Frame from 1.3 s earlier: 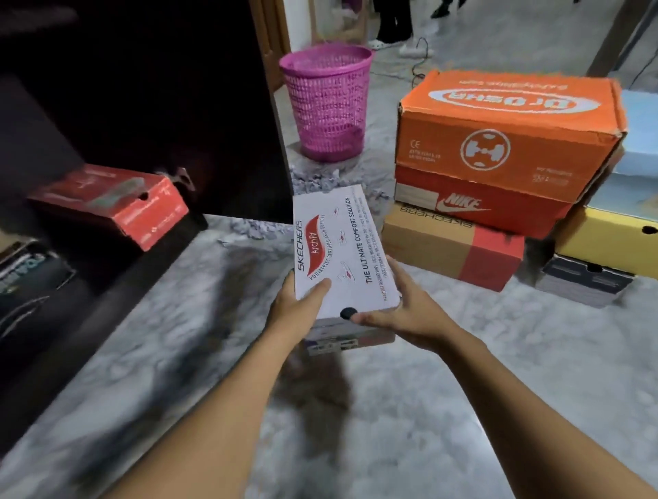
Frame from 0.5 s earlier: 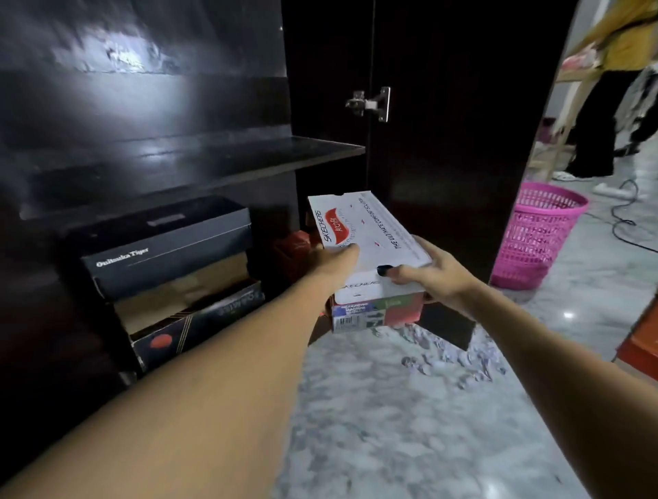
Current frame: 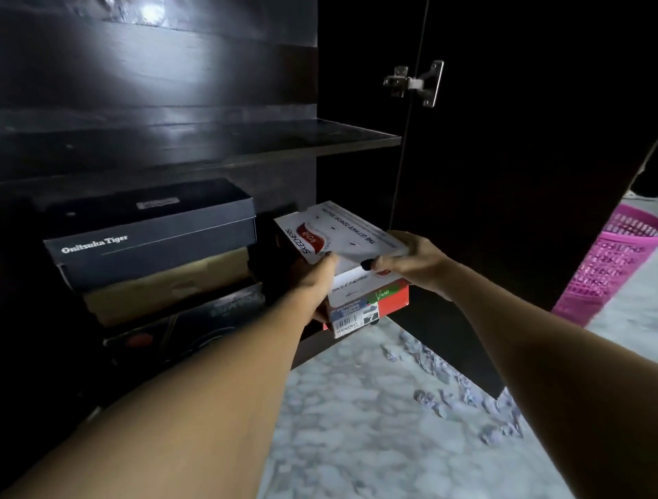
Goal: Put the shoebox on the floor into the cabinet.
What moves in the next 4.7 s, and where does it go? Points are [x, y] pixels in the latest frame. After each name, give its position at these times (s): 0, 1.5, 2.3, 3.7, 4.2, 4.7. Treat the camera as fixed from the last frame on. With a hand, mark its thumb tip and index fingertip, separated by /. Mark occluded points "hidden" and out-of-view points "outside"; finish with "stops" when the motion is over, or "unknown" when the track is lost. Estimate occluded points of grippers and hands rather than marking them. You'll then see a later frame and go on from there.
white-lidded Skechers shoebox: [344, 262] [335, 235] [352, 241] stops
left hand: [342, 252]/[334, 274] [343, 239]/[326, 235] [561, 337]/[557, 338] outside/[639, 495] outside outside
right hand: [372, 272]/[376, 246] [355, 260]/[367, 246] [605, 342]/[606, 329] outside outside outside

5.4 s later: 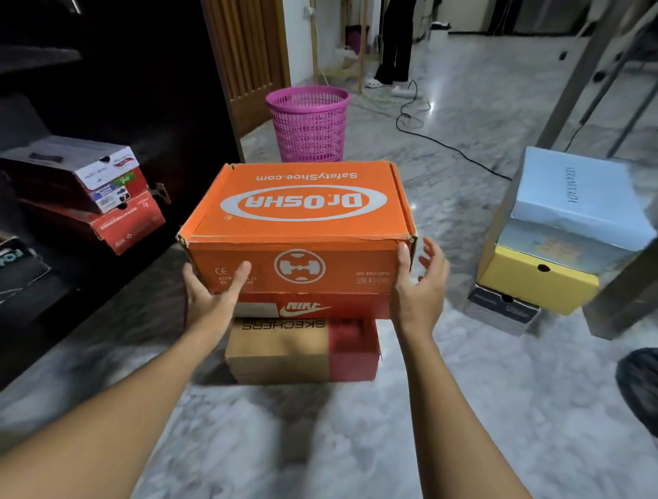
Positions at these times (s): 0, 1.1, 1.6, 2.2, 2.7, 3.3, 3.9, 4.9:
orange Dr. Osha shoebox: [300, 224] [68, 58] outside outside outside outside stops
red Nike shoebox: [308, 307] [308, 307] [308, 307] [308, 307] [308, 307] [308, 307] [308, 307] [301, 270]
left hand: [248, 260]/[194, 260] outside unknown
right hand: [403, 243]/[419, 237] [235, 78]/[245, 74] outside outside outside outside [210, 176]/[222, 156] [350, 291]/[382, 256]

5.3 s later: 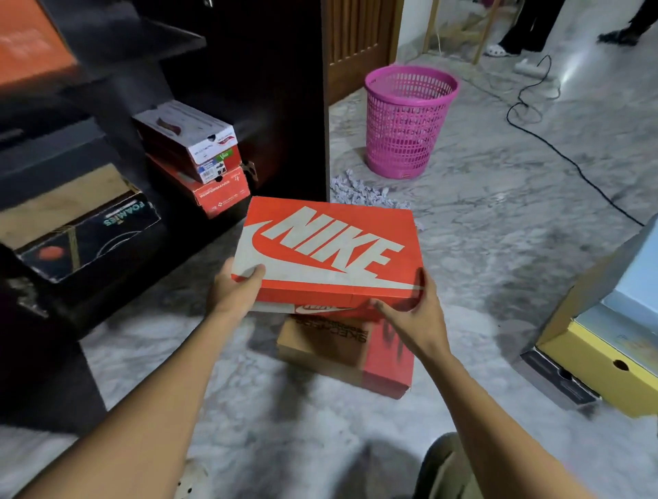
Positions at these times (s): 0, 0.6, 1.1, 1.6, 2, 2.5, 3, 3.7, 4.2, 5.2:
red Nike shoebox: [329, 255] [8, 21] outside outside outside outside stops
tan and red Skechers shoebox: [347, 353] [347, 353] [347, 353] [347, 353] [347, 353] [347, 353] [347, 353] [350, 326] [345, 333] [324, 284]
left hand: [260, 264]/[247, 261] outside outside outside outside outside [102, 133]/[103, 129] [319, 323]/[300, 309] [306, 342]/[275, 345] [281, 303]/[252, 299]
right hand: [370, 300]/[415, 263] [181, 101]/[243, 47] outside outside outside outside [146, 144]/[170, 116] [372, 342]/[392, 323] [375, 372]/[401, 350] [362, 325]/[394, 281]

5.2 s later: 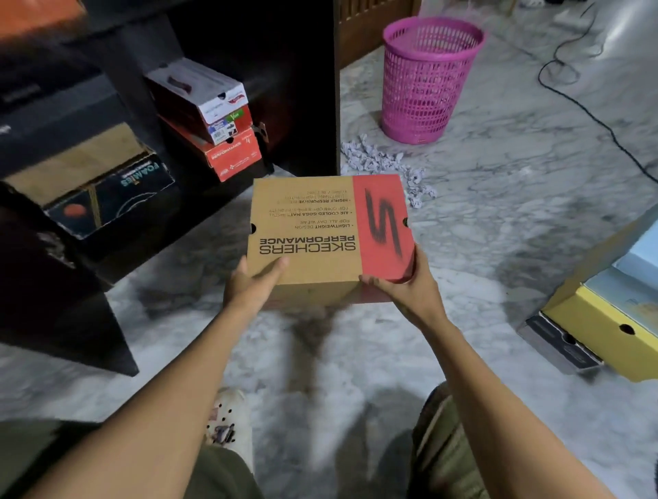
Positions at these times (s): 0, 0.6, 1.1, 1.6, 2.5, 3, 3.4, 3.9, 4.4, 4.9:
tan and red Skechers shoebox: [329, 239] outside outside outside outside outside outside hidden hidden hidden
light blue Veranevada shoebox: [629, 273] [629, 273] [629, 273] [629, 273] [629, 273] [629, 273] [629, 273] [629, 273] [629, 273] outside
left hand: [287, 256]/[261, 254] outside outside outside outside outside outside [391, 122]/[392, 117] [525, 269]/[521, 266] [547, 315]/[538, 300]
right hand: [365, 278]/[399, 238] [232, 8]/outside outside outside outside outside outside [407, 139]/[425, 131] [538, 300]/[553, 296] [578, 345]/[592, 350]

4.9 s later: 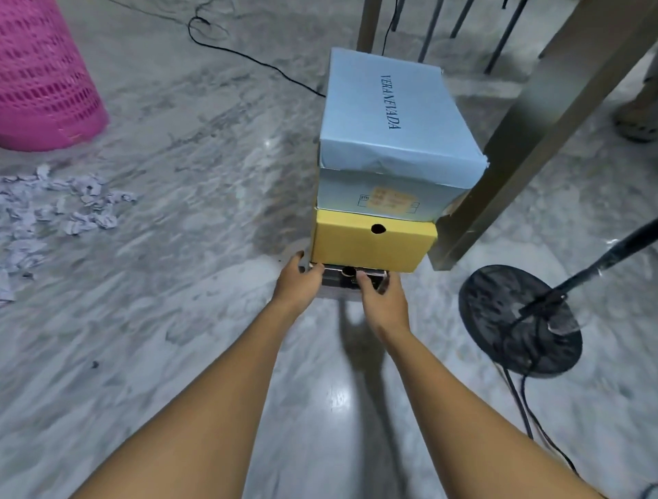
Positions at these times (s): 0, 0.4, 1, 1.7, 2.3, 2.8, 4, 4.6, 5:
light blue Veranevada shoebox: [396, 134] [375, 142] [131, 189] outside outside outside hidden hidden hidden
yellow Lace Lynelle shoebox: [372, 241] [354, 251] [168, 342] [39, 394] outside stops
black and grey shoebox: [347, 282] [327, 295] [165, 392] [79, 429] [95, 422] stops
left hand: [320, 262]/[305, 250] [298, 281]/[298, 257] [123, 398]/[119, 362] [5, 462]/outside outside outside unknown
right hand: [361, 272]/[375, 266] [343, 279]/[355, 278] [176, 371]/[204, 354] [79, 418]/[129, 374] outside/[32, 235] outside unknown

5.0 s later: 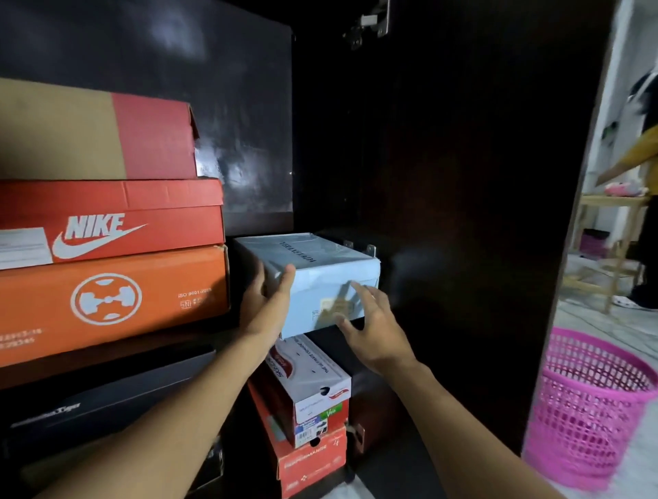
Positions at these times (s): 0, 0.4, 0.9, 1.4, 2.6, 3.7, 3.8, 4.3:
light blue Veranevada shoebox: [308, 278] [292, 265] [289, 262] [278, 269] stops
yellow Lace Lynelle shoebox: hidden hidden hidden hidden outside outside outside [291, 260]
left hand: [291, 266]/[265, 257] [273, 254]/[252, 252] [293, 268]/[253, 264] outside outside outside/[323, 469] [328, 468]/[322, 415] [299, 223]/[281, 222]
right hand: [334, 313]/[353, 279] [290, 295]/[315, 270] [337, 320]/[360, 298] outside outside outside/[497, 477] outside/[499, 413] [403, 243]/[476, 206]

